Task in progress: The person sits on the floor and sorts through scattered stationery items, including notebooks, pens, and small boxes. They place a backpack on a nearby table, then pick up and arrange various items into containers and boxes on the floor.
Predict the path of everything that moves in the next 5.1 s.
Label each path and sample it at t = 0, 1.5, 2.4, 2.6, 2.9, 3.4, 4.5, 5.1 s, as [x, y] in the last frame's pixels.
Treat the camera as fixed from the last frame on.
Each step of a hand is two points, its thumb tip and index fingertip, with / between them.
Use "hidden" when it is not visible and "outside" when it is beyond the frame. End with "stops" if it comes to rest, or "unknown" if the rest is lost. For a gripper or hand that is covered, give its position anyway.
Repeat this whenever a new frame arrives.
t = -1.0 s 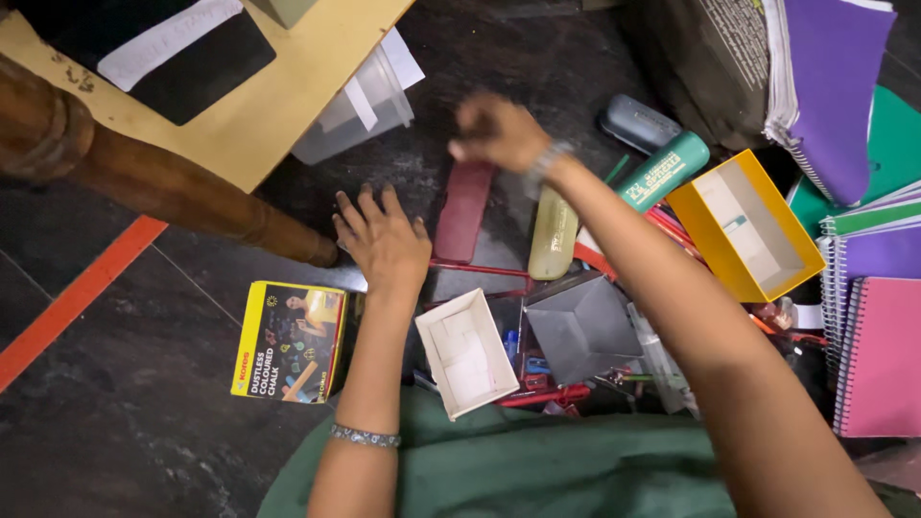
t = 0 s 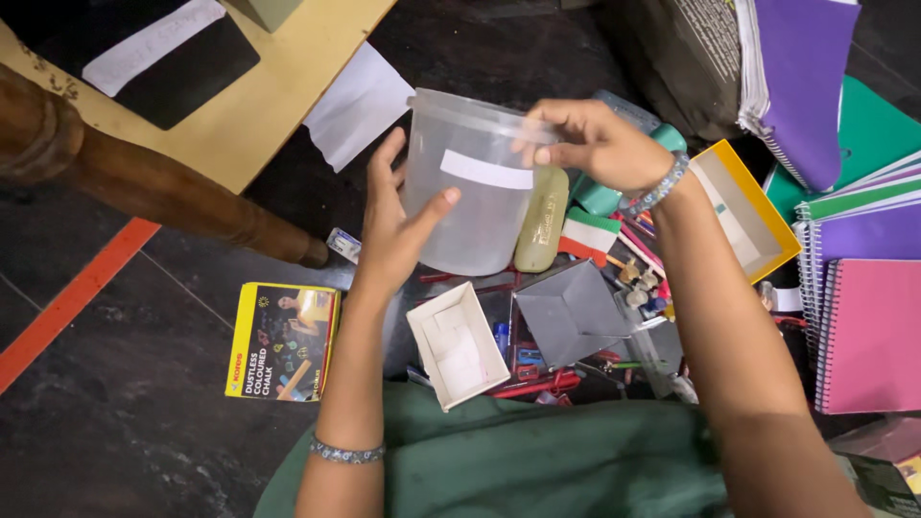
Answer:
clear plastic tub: [468, 184] [379, 169] [410, 164] stops
black cardboard box: [573, 312] [584, 330] [588, 353] [588, 330] [546, 270] [516, 249] hidden [604, 269]
yellow open box: [738, 213] [738, 213] [738, 213] [738, 213] [738, 213] [709, 215] [593, 228] [543, 179]
small flat clear plastic case: [727, 219] [727, 219] [727, 219] [727, 219] [727, 219] [727, 219] [716, 242] [718, 288]
left hand: [453, 195]/[397, 131] [396, 220]/[384, 203] [587, 393]/[613, 275] [567, 364]/[592, 278] [498, 267]/[528, 219] [542, 269]/[574, 238] [545, 246]/[517, 209] [475, 202]/[462, 188]
right hand: [538, 162]/[520, 152] [577, 374]/[593, 288] [586, 315]/[593, 270] [632, 258]/[653, 231] [613, 290]/[630, 271] [728, 256]/[716, 241] [677, 248]/[678, 238] [734, 266]/[731, 256]

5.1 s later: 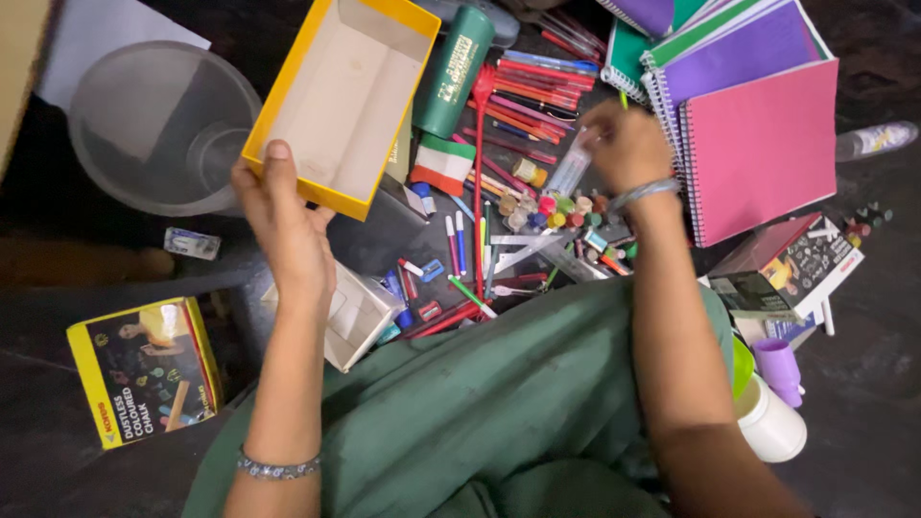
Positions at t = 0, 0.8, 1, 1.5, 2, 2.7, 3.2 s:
yellow open box: [343, 101] [386, 113] [481, 149] [514, 239] [464, 223] [450, 212] [454, 209]
bunch of red and orange pencils: [521, 121] [521, 121] [521, 121] [521, 121] [521, 121] [523, 120] [495, 210]
left hand: [277, 151]/[269, 139] [318, 157]/[302, 128] [434, 192]/[400, 144] [499, 266]/[467, 213] [443, 223]/[395, 191] [436, 234]/[405, 192] [473, 239]/[466, 200]
right hand: [591, 136]/[587, 128] [630, 91]/[629, 94] [584, 106]/[574, 104] [531, 174]/[526, 156] [531, 126]/[532, 123] [536, 139]/[545, 126] [495, 233]/[487, 215]

